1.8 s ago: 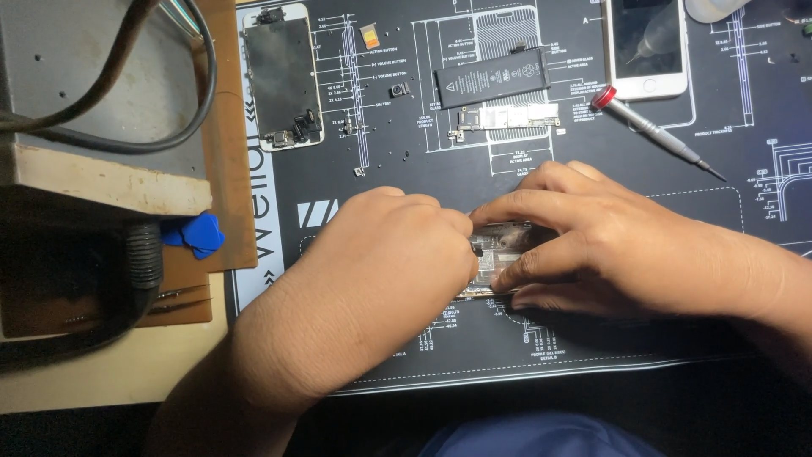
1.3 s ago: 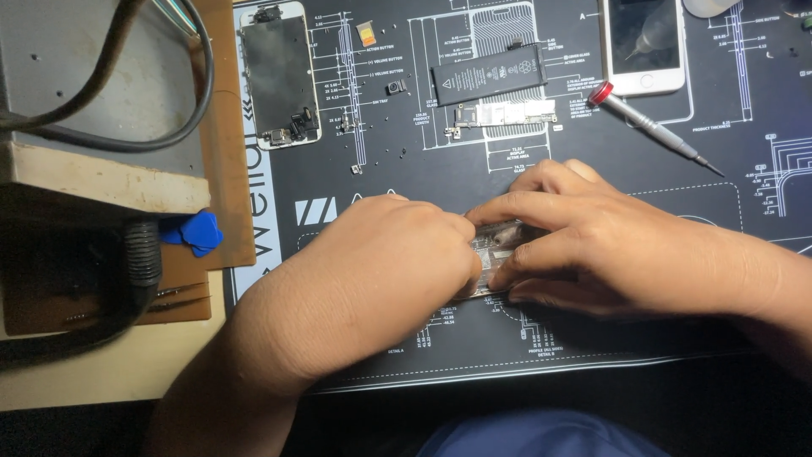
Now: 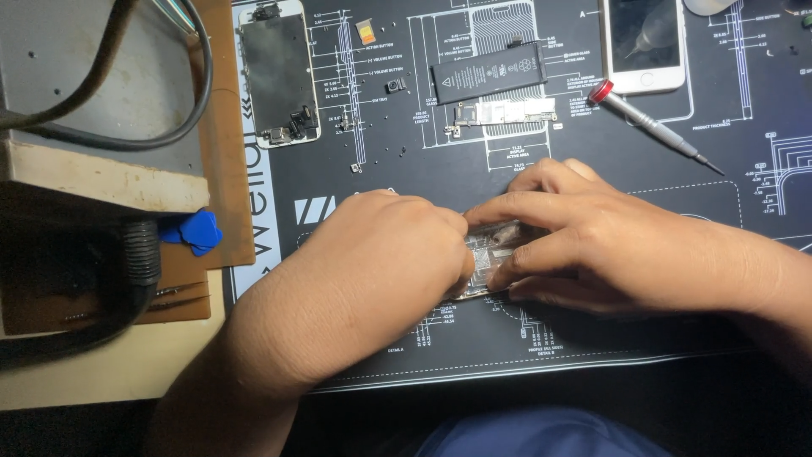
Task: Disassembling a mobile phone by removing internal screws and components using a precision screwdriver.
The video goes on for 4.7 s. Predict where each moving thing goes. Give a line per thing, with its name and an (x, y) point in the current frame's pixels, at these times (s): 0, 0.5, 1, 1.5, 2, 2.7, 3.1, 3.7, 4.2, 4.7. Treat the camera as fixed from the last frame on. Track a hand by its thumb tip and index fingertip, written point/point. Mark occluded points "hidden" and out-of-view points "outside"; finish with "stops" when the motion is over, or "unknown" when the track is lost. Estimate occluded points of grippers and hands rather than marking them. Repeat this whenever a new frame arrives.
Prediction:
metal phone rear housing: (502, 259) (504, 259) (504, 259) (506, 253) (505, 253) (581, 141) (551, 170) (494, 199) (327, 165) (362, 170)
left hand: (422, 277)/(424, 296) (435, 275)/(442, 299) (435, 289)/(451, 308) (440, 299)/(446, 305) (373, 169)/(338, 175) (551, 175)/(533, 183) (511, 146)/(504, 168) (452, 160)/(415, 179) (280, 109)/(317, 75) (337, 113)/(349, 114)
right hand: (511, 293)/(489, 285) (507, 293)/(492, 290) (508, 292)/(492, 289) (527, 277)/(481, 278) (501, 298)/(513, 283) (541, 172)/(547, 174) (538, 221)/(524, 165) (589, 322)/(536, 159) (730, 187)/(612, 105) (667, 169)/(567, 133)

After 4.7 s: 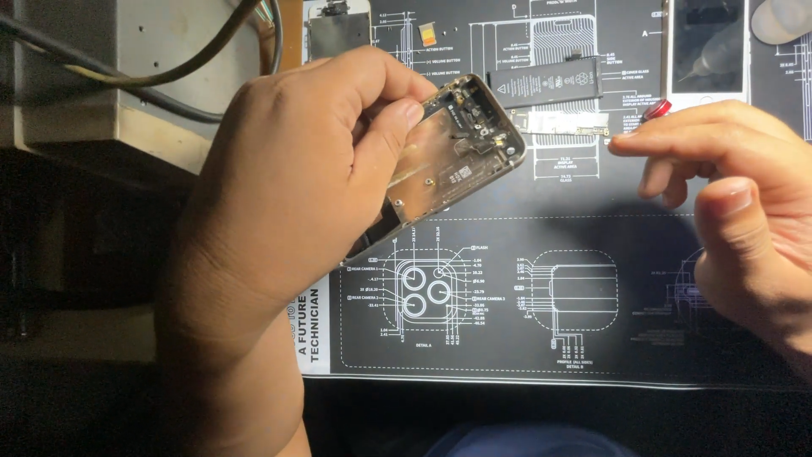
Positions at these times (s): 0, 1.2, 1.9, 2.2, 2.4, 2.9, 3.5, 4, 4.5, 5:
metal phone rear housing: (425, 165) (522, 286) (523, 288) (519, 288) (515, 287) (532, 289) (529, 287) (524, 291) stops
left hand: (410, 109)/(420, 111) (522, 248)/(527, 260) (526, 251)/(528, 247) (532, 242)/(510, 248) (524, 255)/(512, 252) (526, 257)/(533, 257) (512, 268)/(533, 263) (481, 271)/(510, 273) (481, 275)/(504, 279) (468, 277)/(513, 282)
right hand: (735, 191)/(622, 150) (585, 262)/(570, 261) (569, 258)/(603, 264) (571, 260)/(591, 263) (569, 260)/(589, 261) (570, 259)/(614, 258) (574, 259)/(611, 260) (660, 160)/(658, 146) (628, 209)/(627, 199) (651, 160)/(655, 146)

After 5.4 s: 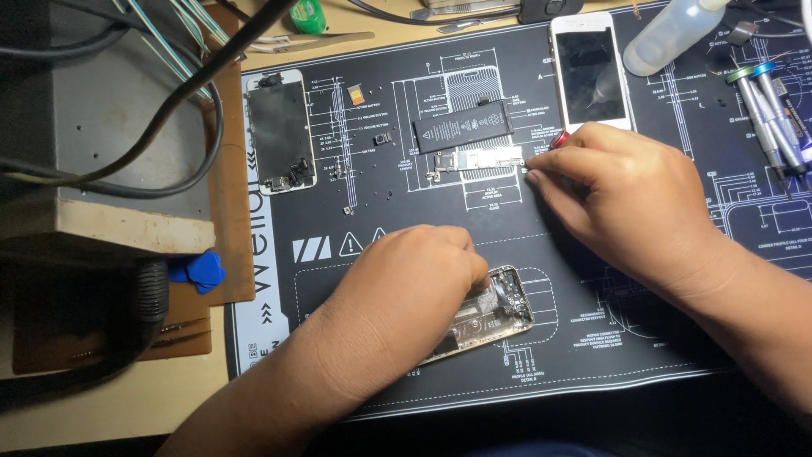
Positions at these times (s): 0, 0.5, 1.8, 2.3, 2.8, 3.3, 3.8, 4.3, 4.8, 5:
tiny silver button piece: (525, 169) (523, 174) (523, 193) (522, 190) (525, 203) (531, 212) (525, 223) (518, 236) hidden hidden
left hand: (422, 304)/(454, 309) (431, 299)/(455, 304) (480, 299)/(476, 285) (494, 298)/(486, 298) (494, 286)/(489, 283) (413, 250)/(427, 255) (446, 238)/(448, 215) (519, 238)/(509, 239) (498, 241)/(488, 238) (491, 240)/(483, 237)
right hand: (535, 171)/(539, 166) (546, 200)/(550, 193) (540, 204)/(535, 191) (540, 208)/(532, 191) (535, 210)/(544, 205) (543, 220)/(536, 207) (533, 208)/(556, 220) (519, 237)/(519, 243) (523, 260)/(519, 244) (538, 377)/(500, 273)

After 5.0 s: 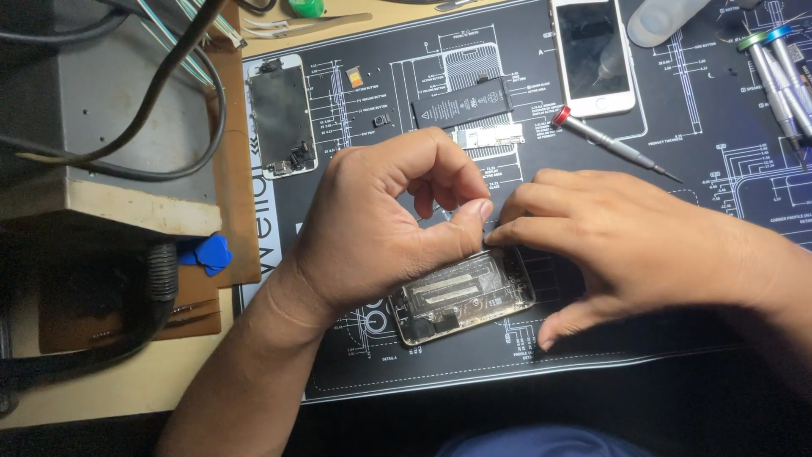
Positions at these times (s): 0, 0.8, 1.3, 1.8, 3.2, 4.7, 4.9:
metal phone rear housing: (463, 294) (491, 234) (490, 251) (481, 265) (503, 290) stops
left hand: (484, 210)/(475, 206) (481, 184)/(488, 179) (490, 194)/(482, 180) (489, 206)/(475, 193) (508, 244)/(503, 244) (511, 240)/(491, 264) (485, 237)/(496, 268)
right hand: (536, 351)/(499, 250) (549, 244)/(510, 152) (548, 243)/(505, 173) (549, 269)/(498, 191) (544, 258)/(530, 255) (549, 253)/(549, 248) (549, 255)/(547, 247)

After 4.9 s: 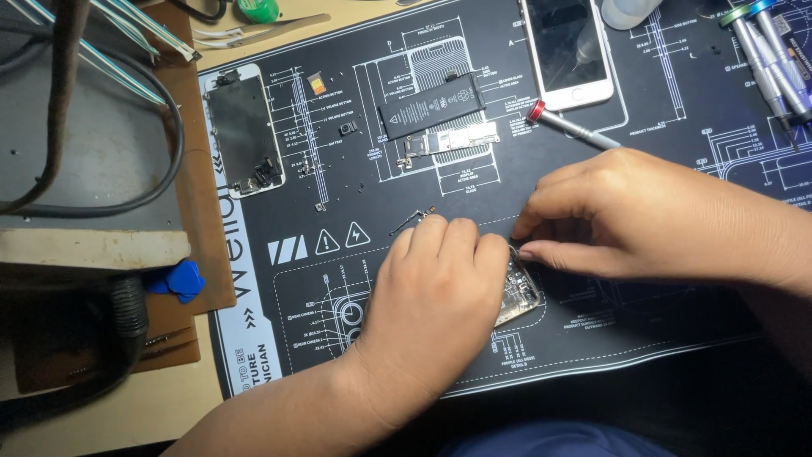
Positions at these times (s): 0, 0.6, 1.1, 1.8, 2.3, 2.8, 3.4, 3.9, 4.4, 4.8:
metal phone rear housing: (485, 298) (487, 286) (490, 285) (456, 281) (451, 295) (454, 302) (455, 307) stops
black flex cable with metal brackets: (414, 220) (414, 220) (414, 220) (414, 220) (414, 220) (414, 220) (430, 230) (432, 231) (429, 233) (463, 233)
left hand: (459, 246)/(472, 279) (489, 234)/(485, 252) (480, 234)/(487, 225) (463, 224)/(470, 223) (454, 240)/(475, 235) (462, 257)/(461, 237) (411, 225)/(404, 212) (417, 227)/(400, 210) (408, 219)/(401, 228) (437, 223)/(441, 229)
right hand: (529, 260)/(527, 251) (518, 258)/(518, 243) (512, 249)/(515, 237) (500, 317)/(483, 230) (498, 325)/(486, 248) (506, 337)/(482, 255) (514, 314)/(482, 254) (532, 316)/(481, 257) (526, 301)/(510, 231) (522, 258)/(511, 215)

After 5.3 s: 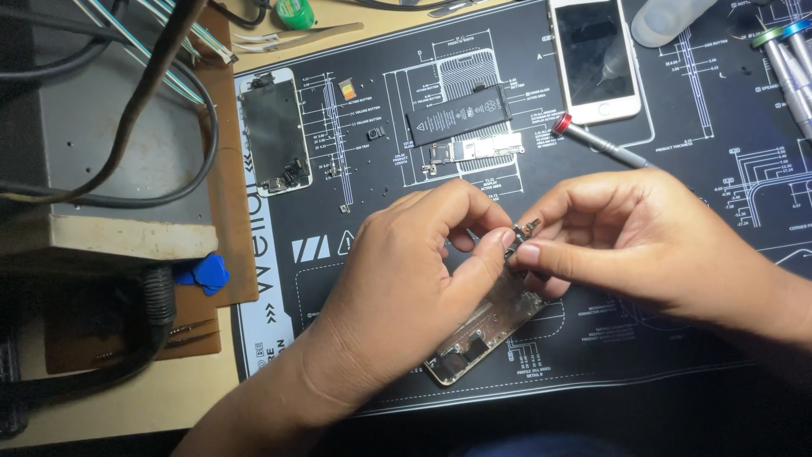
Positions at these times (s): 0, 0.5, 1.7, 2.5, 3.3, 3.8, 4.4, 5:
black flex cable with metal brackets: (521, 239) (551, 203) (595, 303) (567, 253) (569, 248) (564, 247) (502, 299) (503, 290)
left hand: (504, 240)/(501, 244) (479, 216)/(487, 222) (562, 291)/(541, 290) (553, 257)/(541, 281) (547, 253)/(552, 267) (550, 249)/(530, 266) (476, 285)/(472, 286) (474, 274)/(470, 284)
right hand: (524, 262)/(506, 252) (556, 211)/(558, 220) (592, 289)/(585, 304) (563, 256)/(557, 249) (561, 253)/(556, 249) (560, 249)/(553, 239) (597, 166)/(564, 165) (552, 191)/(540, 191)

